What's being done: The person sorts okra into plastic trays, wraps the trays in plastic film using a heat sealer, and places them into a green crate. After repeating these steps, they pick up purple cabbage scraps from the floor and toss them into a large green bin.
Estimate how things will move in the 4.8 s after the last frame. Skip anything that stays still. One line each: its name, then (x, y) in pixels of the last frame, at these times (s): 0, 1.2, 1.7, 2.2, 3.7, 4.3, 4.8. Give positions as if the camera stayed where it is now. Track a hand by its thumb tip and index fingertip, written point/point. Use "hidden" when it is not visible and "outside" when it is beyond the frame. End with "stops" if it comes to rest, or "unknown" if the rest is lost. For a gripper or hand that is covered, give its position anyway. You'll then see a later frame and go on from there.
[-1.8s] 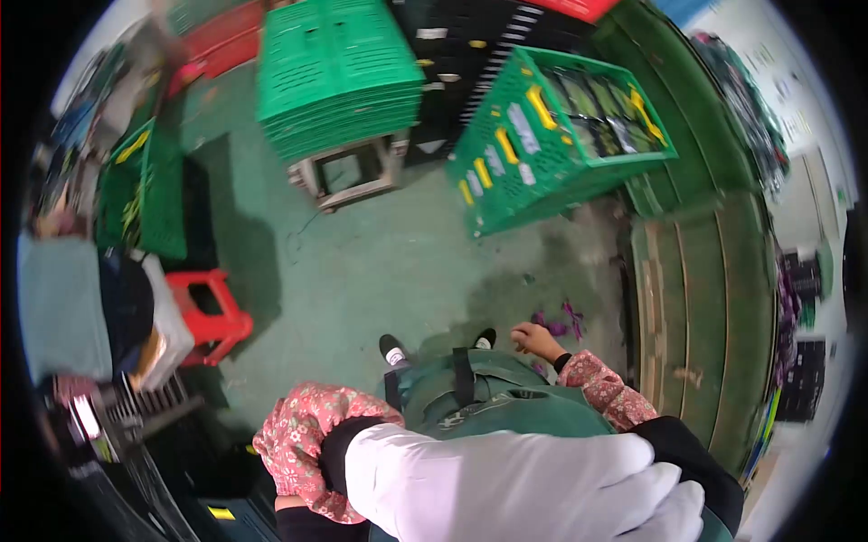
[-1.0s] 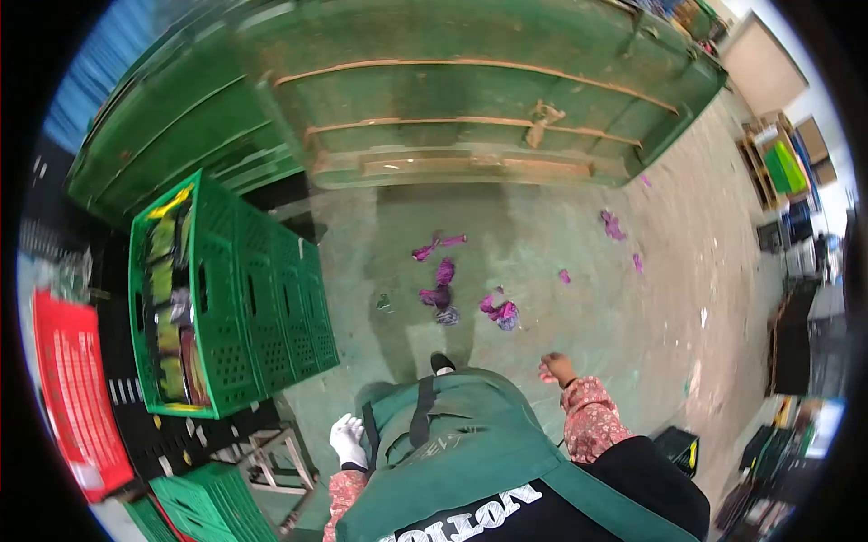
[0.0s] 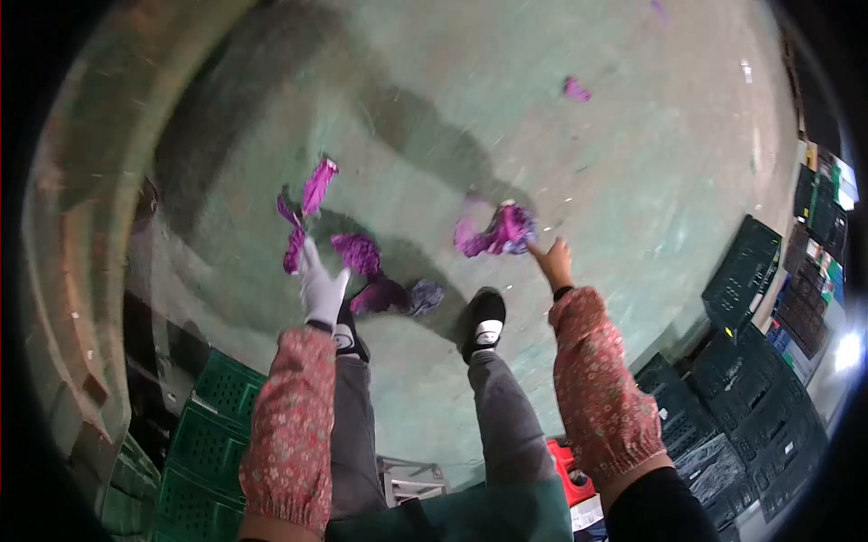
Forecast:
bunch of purple cabbage scraps: (369, 257) (293, 255) (355, 240) (372, 259) (573, 464) hidden hidden
left hand: (343, 271)/(309, 235) (279, 249)/(277, 235) (354, 233)/(320, 221) (366, 257)/(334, 235) (573, 500)/(560, 472) unknown
right hand: (524, 247)/(554, 239) (443, 234)/(454, 215) (350, 271)/(371, 240) (397, 289)/(413, 284) (584, 501)/(607, 473) unknown

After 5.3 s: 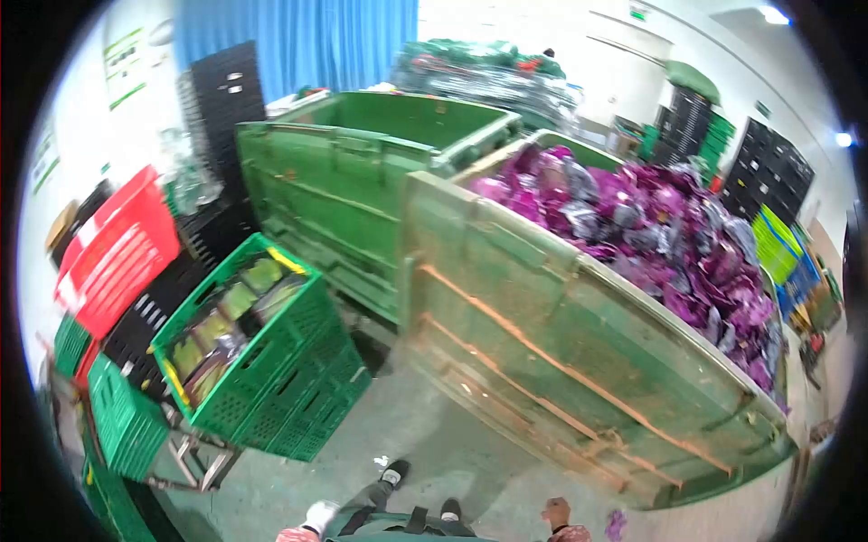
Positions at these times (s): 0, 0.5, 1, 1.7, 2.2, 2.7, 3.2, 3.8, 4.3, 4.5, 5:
left hand: (330, 508)/(326, 510) outside outside unknown
right hand: (539, 510)/(541, 511) (367, 528)/(373, 524) (253, 534)/(259, 526) (105, 500)/(107, 497) (92, 481)/(95, 478) (87, 437)/(90, 434) (58, 390)/(59, 389) (59, 339)/(59, 336) (59, 335)/(60, 332) (50, 322)/(51, 320) (51, 313)/(51, 311)

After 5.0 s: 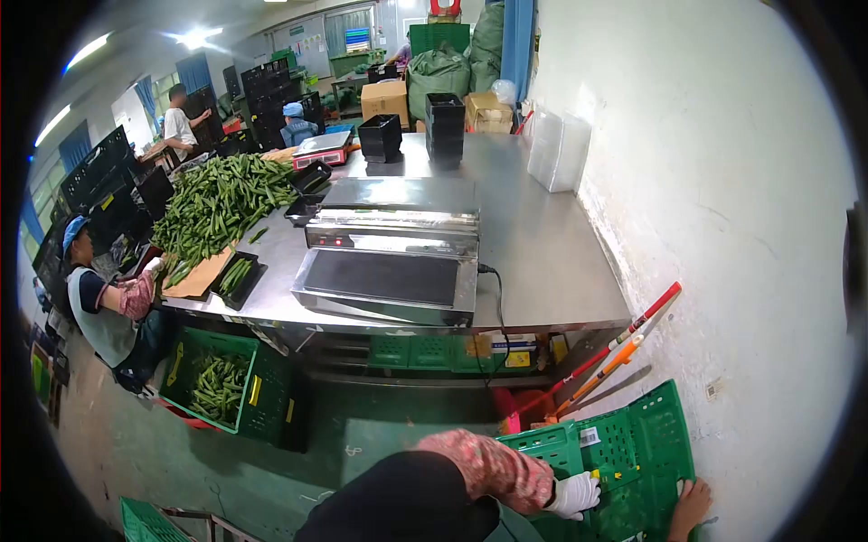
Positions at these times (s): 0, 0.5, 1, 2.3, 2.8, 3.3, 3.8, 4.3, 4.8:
green folding crate: (604, 472) (596, 514) (592, 525) (602, 516) (592, 470) stops
steel film-wrapping heat sealer: (391, 253) (391, 253) (391, 253) (391, 253) (391, 253) (391, 253) (391, 253) (404, 249) (448, 255)
left hand: (574, 520)/(583, 502) (520, 529)/(540, 522) (523, 516)/(537, 519) (553, 431)/(570, 402) (552, 430)/(557, 409) (358, 367)/(366, 363) (287, 277)/(295, 274) (315, 272)/(324, 276) (365, 279)/(365, 278)
right hand: (689, 484)/(695, 486) outside outside outside (636, 455)/(638, 447) (438, 426)/(440, 420) (446, 315)/(464, 309) (493, 284)/(505, 286) (561, 301)/(558, 313)

